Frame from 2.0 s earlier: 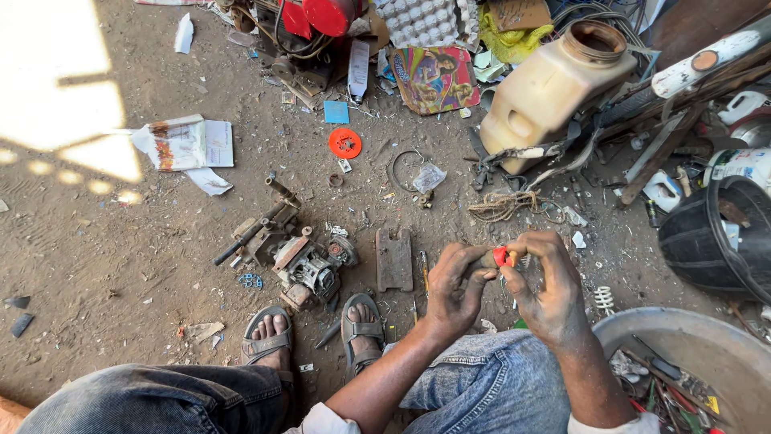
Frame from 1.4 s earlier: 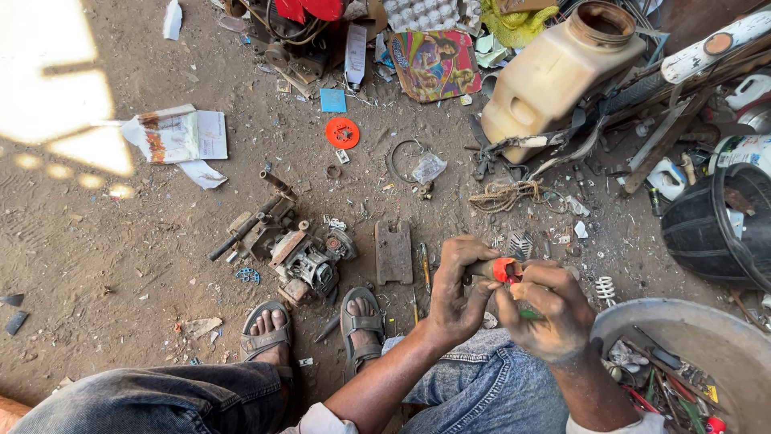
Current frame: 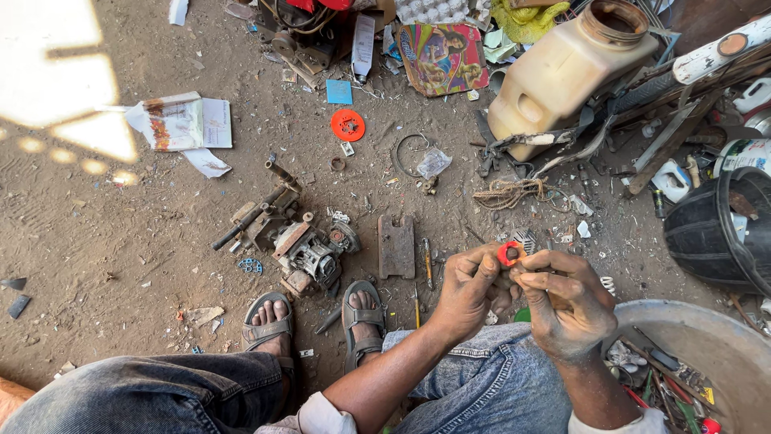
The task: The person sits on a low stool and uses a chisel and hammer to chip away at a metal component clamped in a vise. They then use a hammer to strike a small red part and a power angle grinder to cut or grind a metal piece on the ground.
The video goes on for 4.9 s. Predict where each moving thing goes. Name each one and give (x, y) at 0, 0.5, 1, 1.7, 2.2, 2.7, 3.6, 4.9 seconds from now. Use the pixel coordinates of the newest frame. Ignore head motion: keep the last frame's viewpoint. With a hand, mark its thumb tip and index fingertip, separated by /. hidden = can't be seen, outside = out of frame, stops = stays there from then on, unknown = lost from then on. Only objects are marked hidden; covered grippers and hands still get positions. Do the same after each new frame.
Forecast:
small metal fitting with red plastic end: (504, 260) (503, 264) (495, 260) (476, 255) (473, 260) (475, 269) (489, 256) (503, 245)
left hand: (489, 259)/(522, 260) (496, 246)/(521, 270) (502, 253)/(513, 265) (481, 244)/(491, 257) (471, 246)/(493, 269) (479, 254)/(501, 270) (511, 284)/(516, 261) (504, 296)/(506, 249)
right hand: (520, 278)/(528, 274) (537, 263)/(542, 258) (538, 269)/(542, 263) (544, 250)/(546, 244) (489, 296)/(507, 254) (492, 295)/(507, 266) (526, 272)/(530, 251) (527, 272)/(531, 248)

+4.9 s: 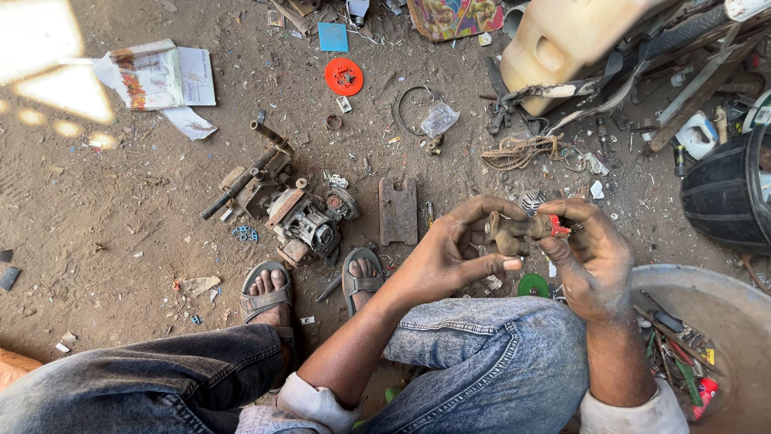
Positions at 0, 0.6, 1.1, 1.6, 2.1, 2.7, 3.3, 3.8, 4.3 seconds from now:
small metal fitting with red plastic end: (523, 229) (512, 250) (505, 224) (446, 202) (424, 208) stops
angle grinder with green disc: (534, 288) (534, 288) (534, 288) (534, 288) (534, 288) (543, 307) (567, 209) (536, 219) (529, 224)
left hand: (516, 269)/(521, 215) (531, 282)/(531, 232) (513, 255)/(505, 198) (432, 197)/(423, 181) (437, 233)/(429, 220) (432, 268)/(425, 255) (498, 306)/(489, 289) (467, 308)/(466, 275) (432, 278)/(439, 269)
right hand: (543, 240)/(548, 212) (536, 250)/(526, 220) (526, 236)/(527, 214) (445, 212)/(453, 211) (458, 246)/(475, 243) (508, 320)/(528, 322) (529, 249)/(525, 229) (510, 246)/(506, 236) (497, 258)/(510, 238)

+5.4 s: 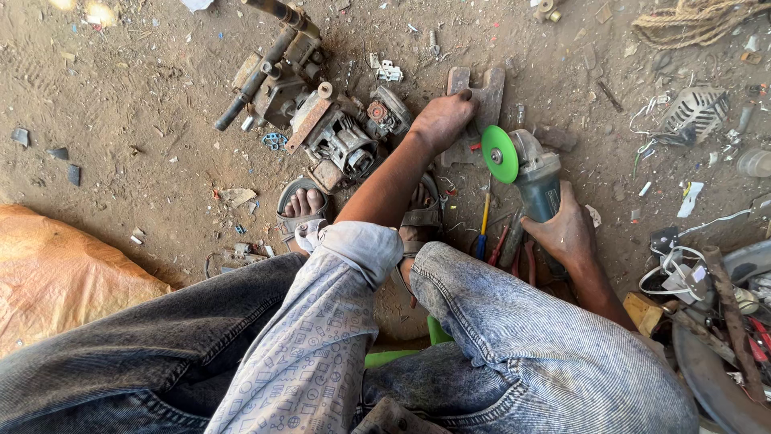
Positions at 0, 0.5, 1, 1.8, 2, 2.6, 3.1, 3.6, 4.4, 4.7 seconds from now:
small metal fitting with red plastic end: (470, 125) (470, 128) (469, 129) (469, 129) (469, 129) (468, 126) (462, 148) (457, 151) (454, 146) (465, 143)
angle grinder with green disc: (535, 181) (533, 184) (531, 185) (529, 184) (530, 183) (537, 193) (559, 222) (554, 223) (541, 218) (534, 216)
left hand: (456, 120)/(467, 110) (456, 121)/(467, 109) (452, 122)/(462, 112) (454, 122)/(463, 113) (454, 121)/(464, 111) (449, 120)/(463, 105) (455, 152)/(454, 129) (456, 133)/(460, 122) (452, 141)/(465, 128) (452, 134)/(461, 129)
right hand: (523, 222)/(549, 190) (520, 223)/(545, 193) (516, 222)/(542, 192) (517, 222)/(544, 191) (517, 222)/(544, 191) (522, 231)/(548, 202) (529, 252)/(564, 225) (527, 254)/(559, 227) (517, 251)/(549, 223) (516, 250)/(547, 222)

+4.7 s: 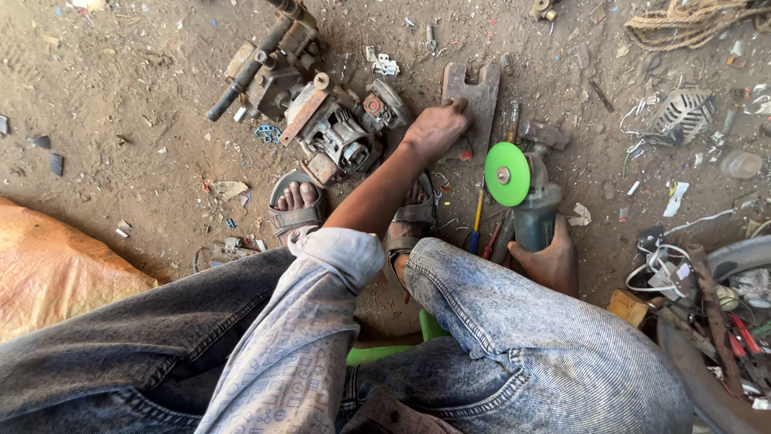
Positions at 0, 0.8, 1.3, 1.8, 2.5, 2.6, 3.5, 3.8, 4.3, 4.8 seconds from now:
small metal fitting with red plastic end: (463, 136) (464, 134) (462, 134) (461, 133) (461, 133) (460, 134) (478, 123) (478, 123) (478, 123) (464, 123)
angle grinder with green disc: (532, 209) (519, 194) (518, 194) (516, 194) (520, 196) (530, 203) (613, 164) (599, 179) (594, 256) (596, 260)
left hand: (449, 128)/(458, 123) (450, 125)/(461, 119) (451, 125)/(460, 121) (450, 124)/(461, 119) (448, 125)/(462, 117) (445, 125)/(462, 114) (513, 239)/(561, 236) (489, 223)/(530, 232) (468, 95)/(473, 55) (440, 107)/(469, 96)
right hand: (510, 244)/(541, 217) (502, 233)/(533, 205) (500, 233)/(533, 208) (500, 230)/(534, 204) (503, 237)/(534, 213) (506, 242)/(540, 216) (571, 179)/(550, 172) (570, 191)/(567, 172) (568, 257)/(599, 253) (570, 256)/(584, 254)

